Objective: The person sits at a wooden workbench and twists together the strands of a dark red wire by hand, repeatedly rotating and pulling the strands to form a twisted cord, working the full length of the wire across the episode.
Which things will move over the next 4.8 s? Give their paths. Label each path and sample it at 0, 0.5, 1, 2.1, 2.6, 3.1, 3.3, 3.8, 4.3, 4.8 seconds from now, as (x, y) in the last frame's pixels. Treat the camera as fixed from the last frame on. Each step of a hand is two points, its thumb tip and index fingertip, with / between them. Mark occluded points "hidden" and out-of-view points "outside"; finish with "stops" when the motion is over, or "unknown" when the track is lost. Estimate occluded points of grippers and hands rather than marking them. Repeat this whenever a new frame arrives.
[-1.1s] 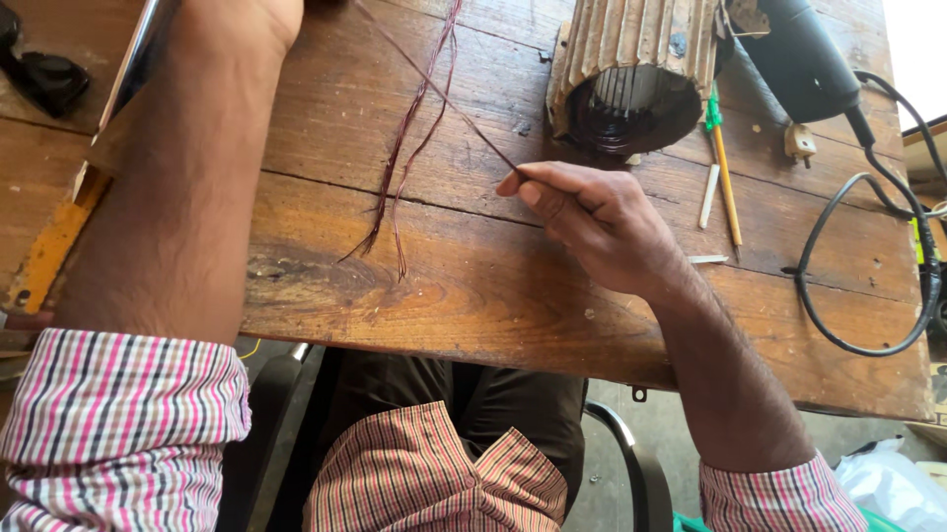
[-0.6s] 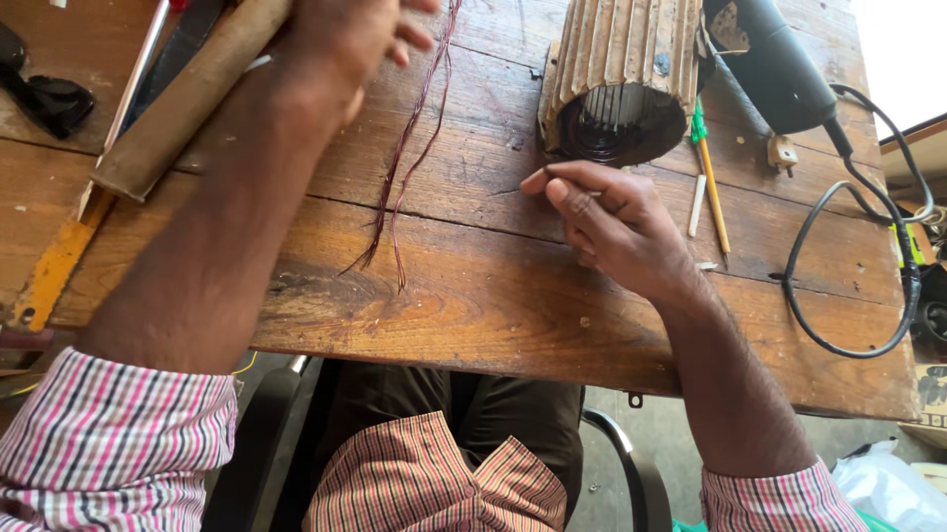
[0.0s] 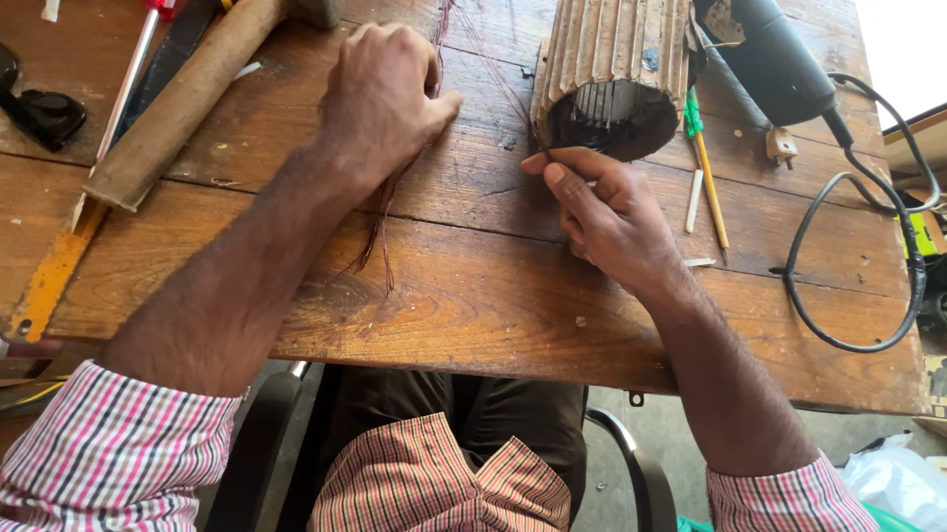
dark red stranded wire: (506, 89) (501, 83) (491, 90) (525, 116) (522, 86) (498, 125) (487, 144) (472, 146) hidden hidden
left hand: (456, 86)/(430, 84) (476, 54)/(483, 58) (455, 8)/(488, 19) (499, 54)/(523, 72) outside/(457, 1) outside/(471, 11) outside/(504, 63) outside/(481, 12) outside outside
right hand: (549, 172)/(527, 172) (546, 177)/(520, 176) (545, 185)/(523, 190) (559, 180)/(523, 184) (606, 144)/(591, 138) (636, 154)/(612, 173) (535, 298)/(522, 295) (530, 282)/(519, 297) (575, 235)/(563, 245) (631, 231)/(619, 219)

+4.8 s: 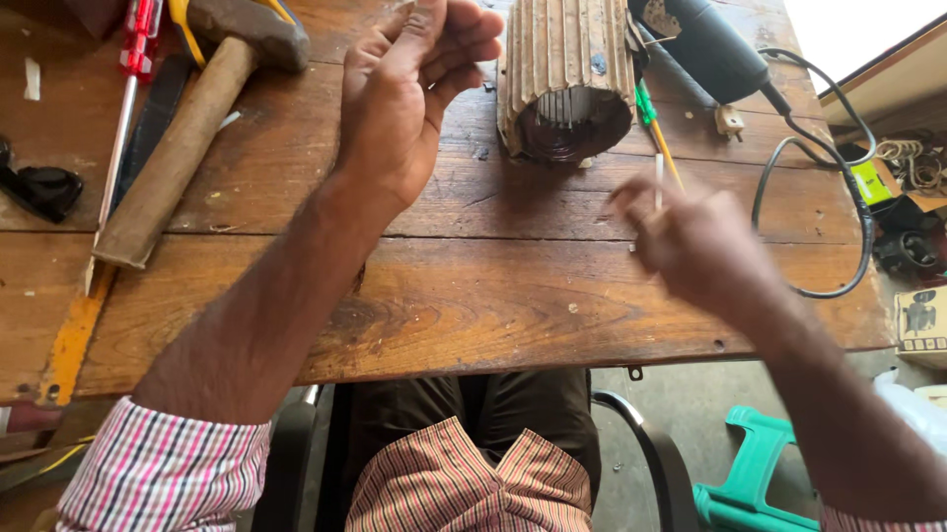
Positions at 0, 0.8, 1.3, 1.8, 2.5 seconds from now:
dark red stranded wire: hidden (487, 129) (479, 182) (493, 49) (474, 148)
left hand: (427, 3)/(464, 24) outside/(441, 15) outside/(459, 29) outside outside/(430, 3)
right hand: (613, 215)/(600, 206) (647, 311)/(622, 329) (570, 373)/(573, 392) (680, 222)/(663, 216) (588, 354)/(579, 382)

